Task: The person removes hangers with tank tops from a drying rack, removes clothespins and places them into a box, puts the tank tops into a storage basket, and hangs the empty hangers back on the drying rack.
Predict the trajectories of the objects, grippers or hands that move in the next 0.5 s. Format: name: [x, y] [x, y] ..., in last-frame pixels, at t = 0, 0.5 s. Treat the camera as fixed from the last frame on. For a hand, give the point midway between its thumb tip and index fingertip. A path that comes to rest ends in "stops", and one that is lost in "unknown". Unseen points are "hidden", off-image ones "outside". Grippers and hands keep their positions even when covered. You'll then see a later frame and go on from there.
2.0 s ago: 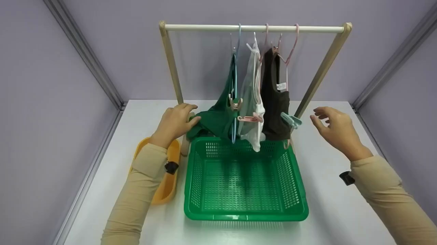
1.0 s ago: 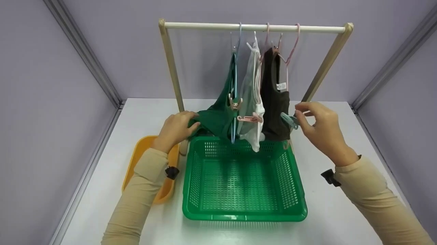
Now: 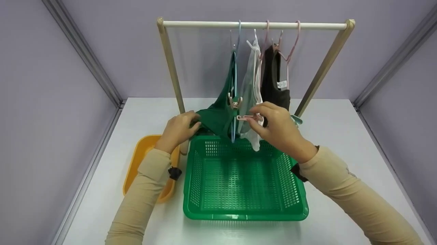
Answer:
right hand: [249, 116] [237, 107]

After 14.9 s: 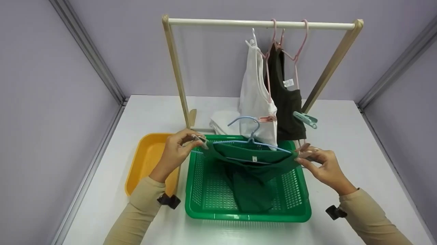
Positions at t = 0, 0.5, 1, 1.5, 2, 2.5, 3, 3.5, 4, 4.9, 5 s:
blue hanger: [251, 142] [251, 142] [252, 143] [251, 145] [250, 149] [249, 152] stops
gray clothespin: [201, 141] [197, 140] [192, 136] [190, 134] [180, 136] [169, 148] [165, 156] [165, 170] [165, 179] stops
beige-pink clothespin: [304, 150] [303, 151] [304, 151] [304, 154] [302, 156] [302, 158] stops
left hand: [203, 140] [198, 138] [194, 133] [192, 131] [183, 134] [174, 145] [170, 155] [168, 169] [168, 177] [167, 167] [168, 163]
right hand: [297, 159] [297, 158] [298, 159] [297, 161] [296, 163] stops

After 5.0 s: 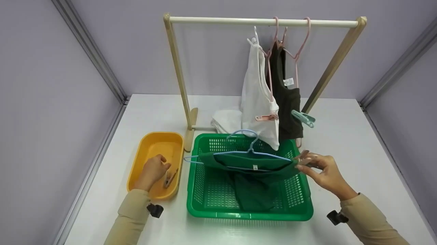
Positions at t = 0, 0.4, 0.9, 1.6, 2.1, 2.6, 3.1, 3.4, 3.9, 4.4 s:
left hand: [170, 162] [175, 153] [190, 148] [210, 157] stops
right hand: [297, 165] [297, 165] [297, 165] [295, 165] [296, 163] [298, 157] [299, 157] [298, 160] [299, 161] [302, 158]

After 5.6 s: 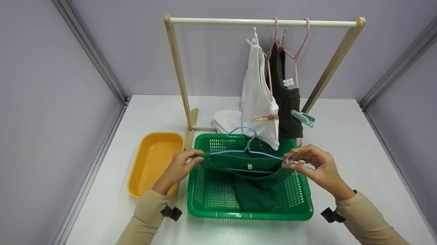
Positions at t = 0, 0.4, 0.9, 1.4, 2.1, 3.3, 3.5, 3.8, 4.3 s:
green tank top: [250, 176] [250, 176] [249, 176] [245, 164] [254, 167] [251, 169] stops
beige-pink clothespin: [290, 161] [287, 162] [269, 172] [242, 178] [211, 181] [170, 183] [168, 181] [167, 182] hidden
right hand: [291, 158] [287, 160] [267, 169] [240, 177] [209, 183] [175, 183] [172, 180] [167, 170] unknown

